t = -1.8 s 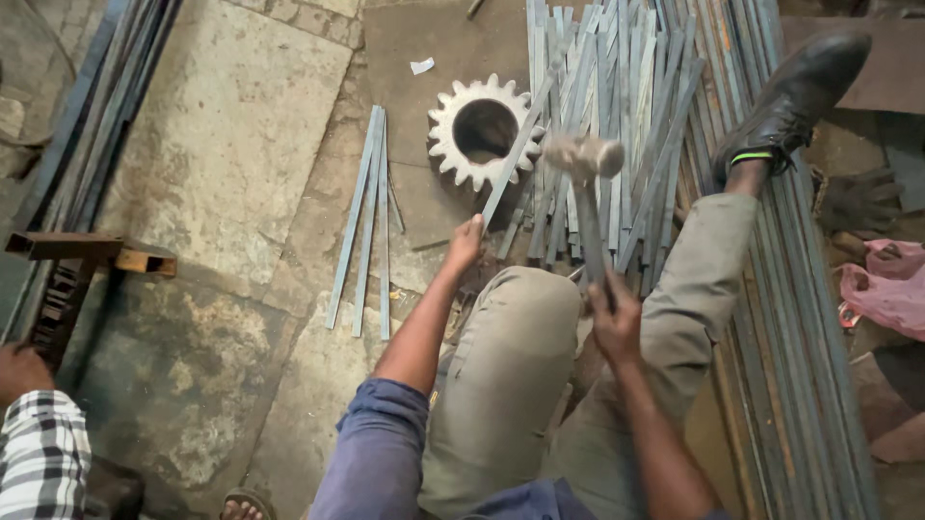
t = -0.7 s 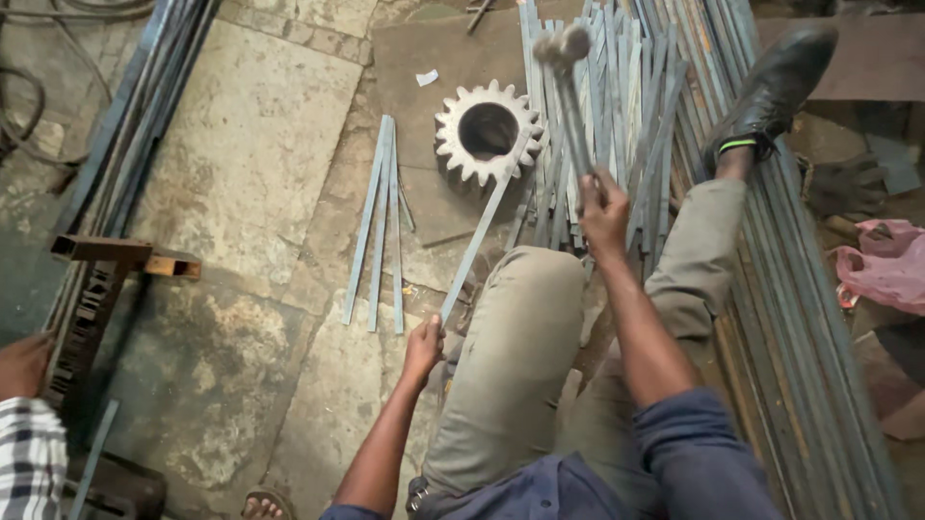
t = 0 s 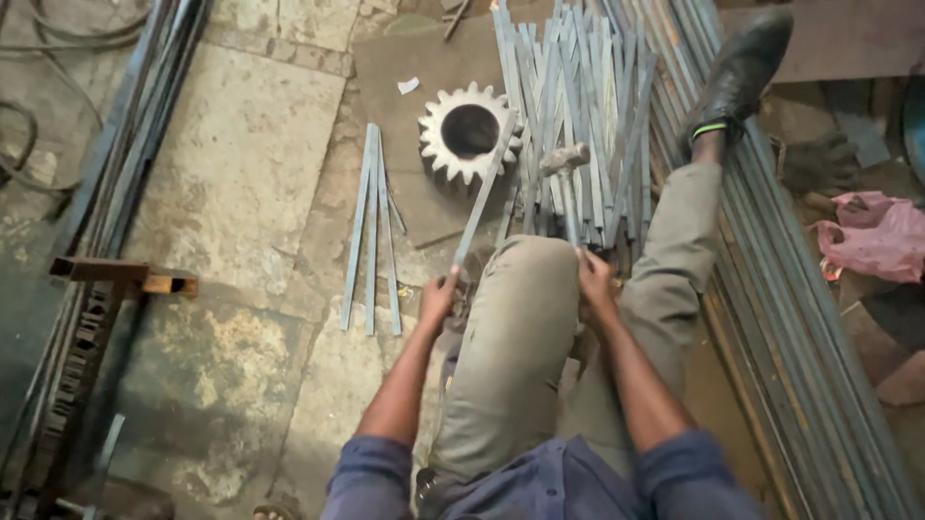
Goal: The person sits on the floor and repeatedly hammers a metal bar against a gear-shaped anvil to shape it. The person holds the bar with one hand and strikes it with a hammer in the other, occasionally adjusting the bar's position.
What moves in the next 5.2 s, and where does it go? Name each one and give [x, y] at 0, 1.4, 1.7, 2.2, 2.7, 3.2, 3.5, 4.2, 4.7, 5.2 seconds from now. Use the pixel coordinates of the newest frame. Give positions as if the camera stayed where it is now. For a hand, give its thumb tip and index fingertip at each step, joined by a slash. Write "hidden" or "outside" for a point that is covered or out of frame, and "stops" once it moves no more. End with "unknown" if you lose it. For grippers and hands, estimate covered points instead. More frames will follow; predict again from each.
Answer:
metal-handled hammer: [569, 205] [545, 152] [606, 200] [614, 199] [556, 51] [517, 51] [509, 126] [501, 209] [511, 206] [527, 203]
flat steel strip: [484, 194] [442, 209] [418, 159] [433, 171] [445, 198] [450, 207] [449, 208] [459, 98] [449, 90] [460, 104]
left hand: [453, 269]/[455, 284] [459, 202]/[453, 213] [426, 166]/[431, 167] [376, 236]/[370, 232] [407, 299]/[405, 308] [413, 307]/[400, 312] [415, 308]/[405, 312] [462, 128]/[484, 131] [452, 110]/[475, 117] [458, 197]/[462, 221]
right hand: [578, 247]/[571, 252] [568, 185]/[570, 192] [611, 201]/[596, 218] [620, 200]/[603, 213] [547, 92]/[542, 83] [520, 97]/[524, 77] [516, 149]/[523, 144] [519, 249]/[525, 253] [535, 244]/[525, 258] [546, 259]/[539, 279]

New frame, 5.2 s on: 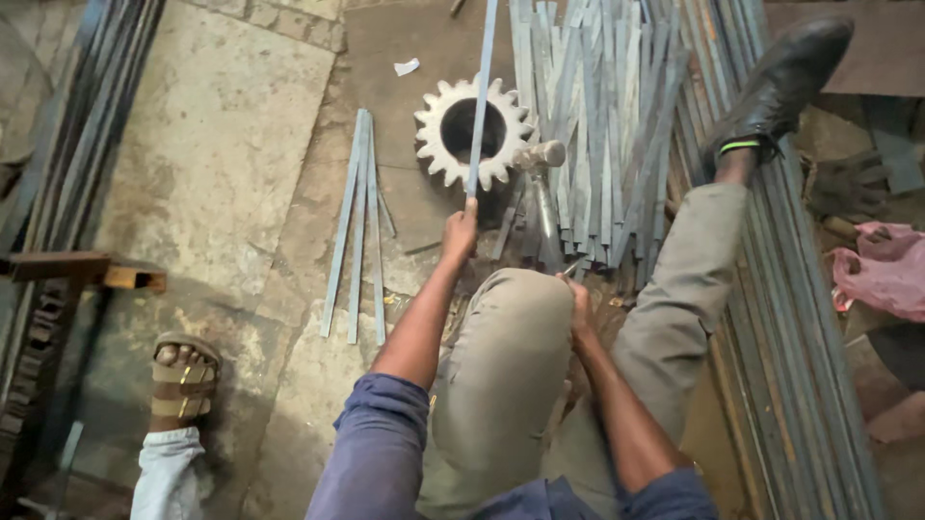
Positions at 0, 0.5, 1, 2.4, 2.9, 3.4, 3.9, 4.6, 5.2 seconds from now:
metal-handled hammer: [546, 214] [517, 185] [517, 175] [527, 211] [528, 219] [528, 213] [588, 145] [587, 122] hidden
flat steel strip: [481, 98] [487, 90] [475, 143] [475, 110] [487, 91] [469, 119] [475, 189] [467, 223] [565, 125]
left hand: [471, 199]/[473, 223] [474, 193]/[478, 221] [462, 236]/[463, 263] [489, 161]/[500, 156] [482, 114]/[510, 117] [474, 182]/[480, 184] [425, 295]/[418, 286] [417, 311]/[410, 316] [512, 233]/[511, 232]
right hand: [562, 276]/[552, 294] [548, 234]/[550, 249] [544, 214]/[545, 225] [547, 250]/[543, 272] [547, 253]/[546, 276] [551, 257]/[547, 278] [599, 219]/[584, 229] [587, 194]/[578, 207] [525, 349]/[508, 363]

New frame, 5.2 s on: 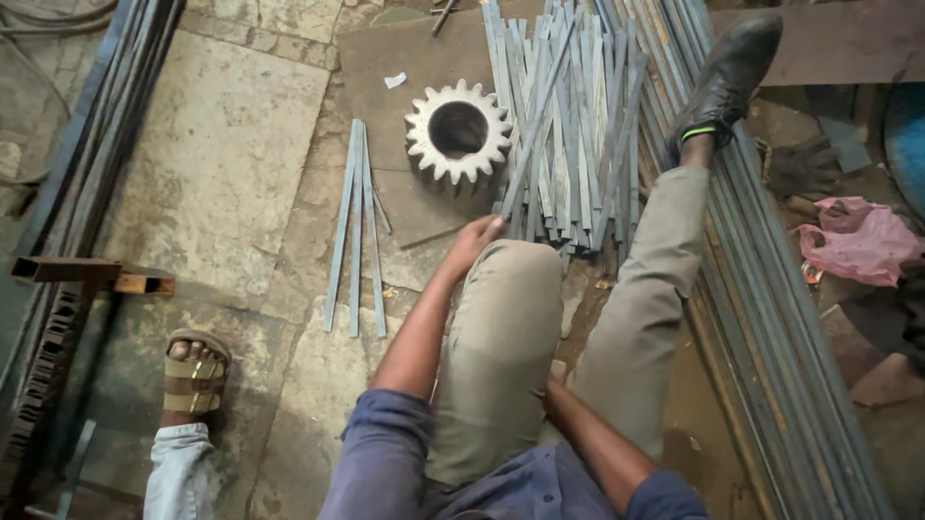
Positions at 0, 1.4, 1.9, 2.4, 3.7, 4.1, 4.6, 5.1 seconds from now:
metal-handled hammer: hidden [466, 268] [466, 268] [466, 268] [551, 135] [521, 163] [525, 167] [642, 116]
flat steel strip: [538, 118] [564, 129] stops
flat steel strip: [373, 234] [396, 164] [459, 106] [458, 102] [470, 122] [480, 142] [487, 128] [482, 118]
left hand: [494, 223]/[493, 223] [415, 257]/[411, 254] [461, 144]/[480, 144] [463, 137]/[480, 142] [464, 200]/[471, 222] [469, 203]/[472, 221] [472, 206]/[473, 222] [466, 196]/[477, 228]
right hand: [513, 335]/[498, 350] [501, 344]/[492, 359] [496, 347]/[489, 362] [497, 349]/[490, 363] [556, 199]/[549, 217] [542, 205]/[542, 223] [547, 214]/[546, 233] [611, 199]/[588, 204]

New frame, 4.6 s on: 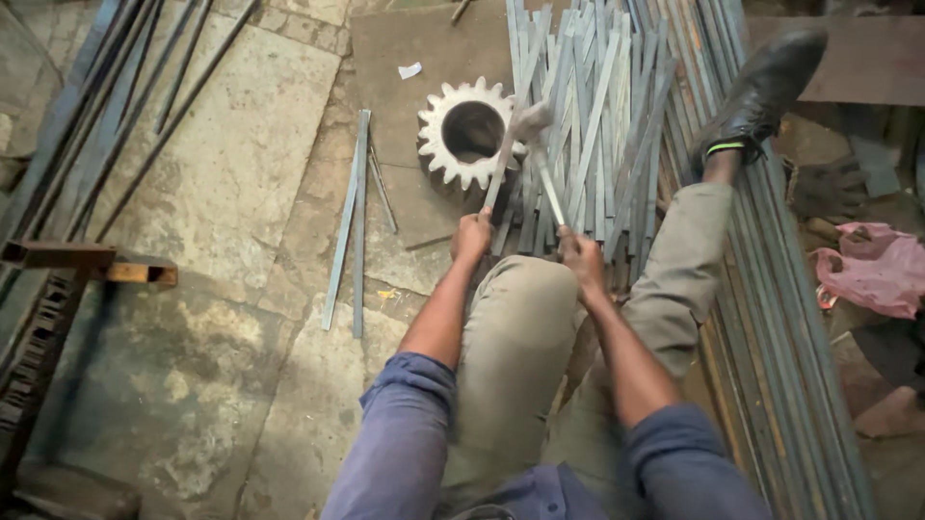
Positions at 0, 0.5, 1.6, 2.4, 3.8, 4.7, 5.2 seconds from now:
metal-handled hammer: [546, 176] [681, 137] [589, 167] [616, 119] [540, 209] [544, 201] [562, 172]
flat steel strip: [509, 133] [505, 122] [500, 138] [514, 139] [502, 106] [500, 92] [500, 142]
left hand: [487, 211]/[487, 227] [482, 200]/[491, 233] [474, 212]/[481, 244] [473, 221]/[474, 253] [499, 161]/[518, 165] [499, 163]/[506, 175] [472, 225]/[482, 253]
right hand: [567, 228]/[564, 245] [644, 223]/[616, 224] [594, 236]/[578, 259] [607, 202]/[588, 223] [553, 249]/[555, 266] [560, 255]/[560, 281] [567, 224]/[570, 234]

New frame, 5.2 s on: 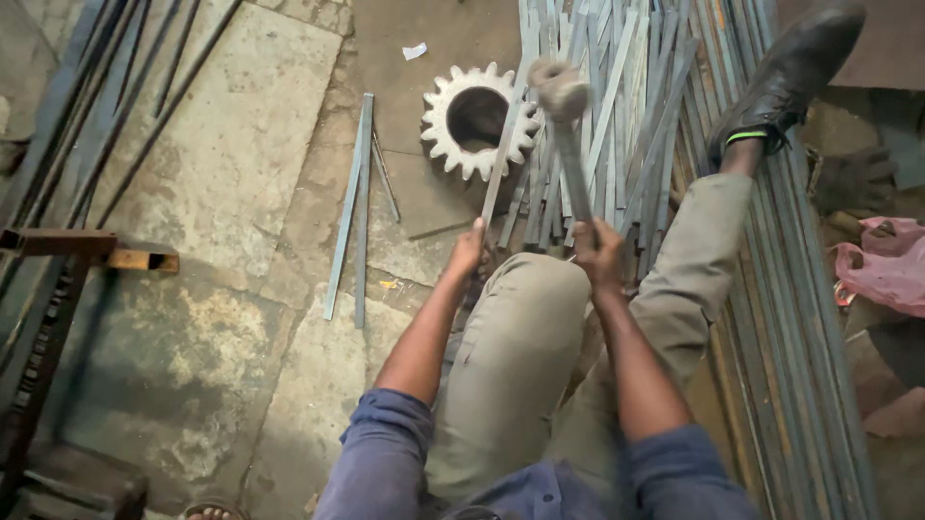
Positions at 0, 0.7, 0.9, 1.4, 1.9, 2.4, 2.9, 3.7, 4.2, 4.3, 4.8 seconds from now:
metal-handled hammer: [572, 166] [553, 169] [547, 190] [548, 196] [553, 193] [563, 154] [567, 152] [584, 174] [653, 143] [688, 118] [605, 56]
flat steel strip: [509, 133] [494, 163] [493, 136] [514, 60] [511, 94] [495, 175] [483, 203] [485, 215] [505, 114] [513, 96] [479, 173]
left hand: [479, 219]/[488, 248] [468, 256]/[471, 276] [475, 204]/[489, 224] [513, 88]/[533, 104] [506, 141]/[517, 152] [466, 260]/[467, 266] [448, 302]/[451, 309] [447, 305]/[448, 313] [464, 177]/[488, 187] [462, 199]/[476, 219] [447, 283]/[452, 301]
right hand: [577, 223]/[580, 232] [566, 221]/[575, 243] [564, 235]/[567, 254] [563, 239]/[568, 260] [574, 242]/[568, 270] [576, 210]/[574, 229] [575, 207]/[572, 225] [589, 221]/[581, 249] [652, 223]/[622, 247] [683, 207]/[644, 225] [602, 126]/[590, 147]

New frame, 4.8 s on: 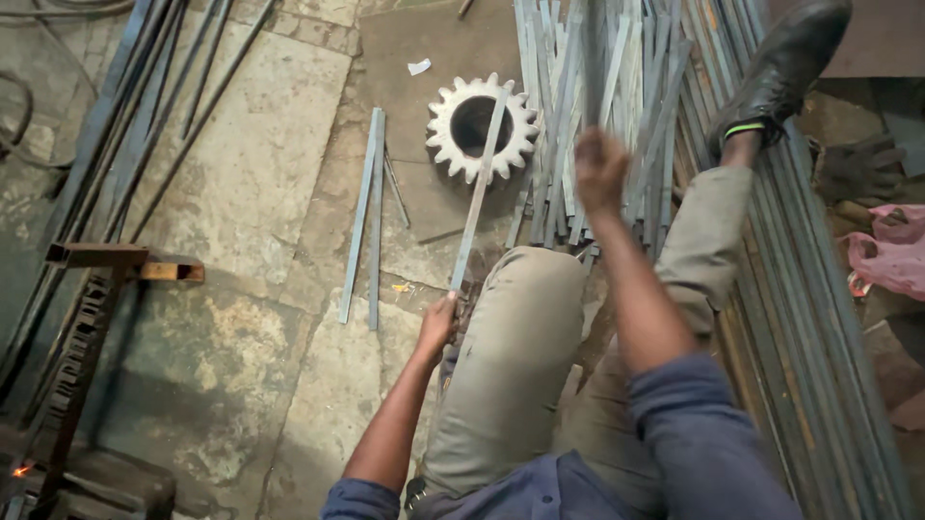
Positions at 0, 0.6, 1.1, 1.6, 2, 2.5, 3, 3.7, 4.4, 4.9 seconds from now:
metal-handled hammer: [593, 72] [551, 208] [554, 216] [552, 211] [624, 141] [561, 141] [559, 164] [562, 167] [541, 204] [538, 216]
flat steel strip: [480, 188] [506, 110] [516, 77] [505, 105] [495, 121] [484, 165] [491, 193] [481, 219] [481, 100] [484, 82]
left hand: [451, 295]/[457, 313] [500, 170]/[517, 171] [519, 111]/[541, 117] [505, 137]/[530, 139] [457, 222]/[452, 229] [444, 258]/[440, 256] [455, 270]/[458, 287] [439, 316]/[441, 335] [486, 133]/[512, 135] [486, 99]/[503, 107]
right hand: [593, 139]/[583, 159] [561, 252]/[562, 272] [564, 256]/[566, 274] [573, 255]/[568, 282] [620, 224]/[606, 241] [581, 198]/[579, 223] [577, 214]/[587, 229] [573, 219]/[581, 240] [552, 254]/[560, 271] [552, 253]/[563, 277]

